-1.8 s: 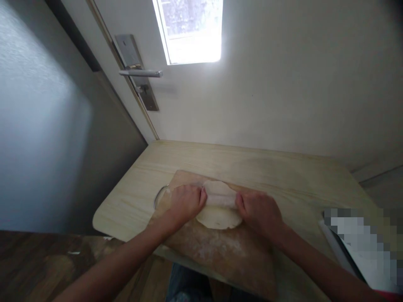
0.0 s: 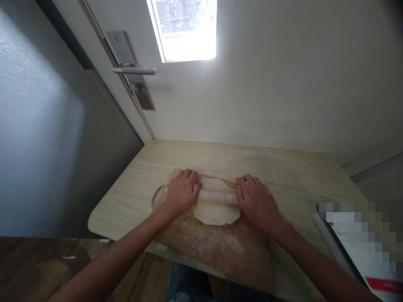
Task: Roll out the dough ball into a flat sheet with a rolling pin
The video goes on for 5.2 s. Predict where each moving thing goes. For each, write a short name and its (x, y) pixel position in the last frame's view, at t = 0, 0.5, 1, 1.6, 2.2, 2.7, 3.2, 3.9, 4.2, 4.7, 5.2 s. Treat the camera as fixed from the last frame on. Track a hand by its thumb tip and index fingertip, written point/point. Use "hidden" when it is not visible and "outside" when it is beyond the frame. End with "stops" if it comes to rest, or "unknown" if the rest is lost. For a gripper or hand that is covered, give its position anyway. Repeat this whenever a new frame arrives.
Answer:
left hand: (195, 184)/(198, 177) (196, 176)/(197, 171) (191, 188)/(195, 181) (191, 183)/(194, 171) (191, 174)/(193, 165) (188, 190)/(192, 178) (190, 187)/(194, 174) (192, 178)/(195, 167) (191, 177)/(190, 168) (186, 181)/(179, 178) (184, 186)/(179, 179)
right hand: (238, 188)/(236, 184) (233, 180)/(232, 174) (243, 189)/(238, 181) (242, 184)/(238, 172) (240, 176)/(239, 166) (245, 194)/(241, 179) (244, 190)/(238, 176) (244, 183)/(237, 171) (248, 183)/(243, 173) (253, 189)/(255, 191) unknown

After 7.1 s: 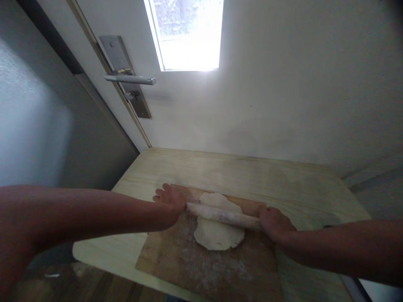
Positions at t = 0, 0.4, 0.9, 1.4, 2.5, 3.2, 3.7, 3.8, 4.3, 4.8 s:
wooden rolling pin: (223, 216) (223, 219) (224, 224) (225, 226) (226, 202) (215, 213) (218, 210) (217, 211) stops
wooden cutting board: (211, 244) (211, 243) (211, 240) (212, 237) (211, 255) (213, 251) (213, 249) (213, 249) (215, 248) (216, 247)
left hand: (173, 192)/(174, 191) (172, 191)/(173, 193) (172, 196)/(176, 198) (172, 194)/(176, 200) (207, 203)/(197, 195) (208, 196)/(200, 201) (203, 189)/(195, 200) (205, 190)/(195, 200) (203, 199)/(194, 209) (203, 198)/(193, 207)
right hand: (262, 206)/(260, 217) (270, 214)/(263, 222) (268, 216)/(262, 227) unknown

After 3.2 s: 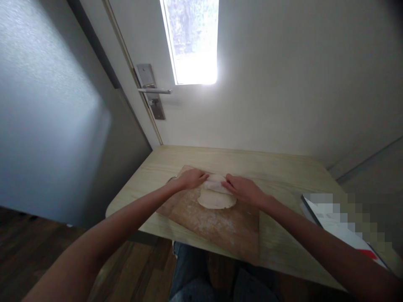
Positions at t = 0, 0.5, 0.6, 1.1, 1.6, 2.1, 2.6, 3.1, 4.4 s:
left hand: (209, 175)/(203, 181) (205, 171)/(199, 182) (207, 172)/(199, 182) (205, 177)/(198, 188) (205, 177)/(197, 186) stops
right hand: (223, 183)/(228, 186) (226, 175)/(231, 186) (227, 176)/(233, 186) (228, 179)/(229, 188) (227, 178)/(230, 188) (228, 179)/(230, 188) (231, 181)/(234, 186) stops

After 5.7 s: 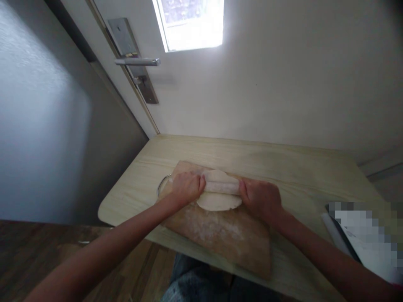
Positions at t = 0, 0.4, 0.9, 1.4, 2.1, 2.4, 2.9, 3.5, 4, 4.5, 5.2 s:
wooden rolling pin: (222, 188) (222, 185) (222, 188) (223, 185) (222, 187) (222, 183) (222, 184) (223, 179) (223, 173) (222, 183) (222, 191)
wooden cutting board: (216, 214) (215, 214) (216, 214) (216, 214) (216, 214) (216, 214) (216, 214) (216, 214) (215, 210) (216, 214) (214, 223)
left hand: (204, 176)/(195, 184) (206, 175)/(198, 179) (205, 183)/(201, 186) (205, 175)/(198, 184) (204, 183)/(200, 186) (204, 175)/(203, 170) (206, 174)/(208, 165) (206, 167)/(205, 165) (206, 157)/(203, 157) (207, 177)/(205, 176) (206, 182)/(207, 170)
right hand: (242, 183)/(245, 189) (242, 183)/(245, 188) (241, 186)/(246, 192) (241, 179)/(245, 188) (242, 183)/(244, 185) (241, 178)/(241, 176) (240, 177)/(243, 182) (240, 168)/(244, 176) (240, 161)/(243, 167) (241, 181)/(241, 184) (239, 190)/(240, 188)

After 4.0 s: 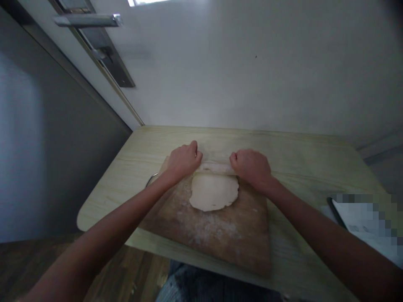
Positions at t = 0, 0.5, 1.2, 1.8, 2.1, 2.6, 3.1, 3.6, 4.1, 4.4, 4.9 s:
wooden rolling pin: (217, 168) (216, 181) (216, 190) (217, 186) (216, 182) (214, 174) (214, 176) (212, 185) (213, 186) (214, 183) (213, 172)
flattened dough: (214, 187) (215, 191) (214, 199) (214, 196) (214, 196) (214, 193) (212, 192) (212, 194) (212, 195) (212, 193) (214, 191)
wooden cutting board: (210, 211) (210, 217) (208, 227) (207, 224) (208, 223) (209, 221) (207, 224) (206, 227) (206, 224) (206, 223) (208, 220)
left hand: (197, 152)/(194, 151) (198, 176)/(197, 174) (197, 182)/(199, 167) (200, 177)/(203, 163) (199, 173)/(202, 158) (195, 159)/(196, 154) (194, 167)/(191, 147) (190, 173)/(190, 158) (192, 174)/(195, 160) (194, 172)/(197, 160) (194, 158)/(195, 154)
right hand: (235, 154)/(239, 161) (237, 179)/(238, 181) (235, 189)/(236, 185) (233, 178)/(236, 183) (233, 171)/(237, 180) (231, 163)/(234, 169) (234, 171)/(236, 174) (233, 185)/(235, 186) (231, 181)/(235, 185) (230, 175)/(236, 182) (228, 162)/(233, 170)

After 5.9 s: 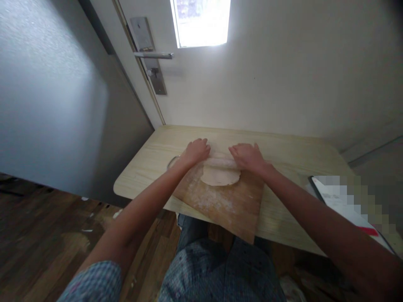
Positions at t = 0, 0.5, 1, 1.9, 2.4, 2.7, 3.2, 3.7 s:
wooden rolling pin: (221, 163) (221, 166) (220, 167) (219, 170) (217, 176) (217, 178) (224, 164) (233, 157)
left hand: (207, 146)/(206, 145) (207, 150)/(207, 144) (208, 154)/(208, 145) (208, 164)/(210, 151) (208, 173)/(209, 159) (208, 181)/(208, 163) (209, 203)/(212, 177) (233, 222)/(230, 187)
right hand: (232, 148)/(235, 154) (231, 153)/(230, 156) (231, 158)/(229, 151) (230, 168)/(226, 159) (229, 176)/(225, 164) (228, 181)/(225, 169) (236, 178)/(239, 174) (242, 167)/(245, 167)

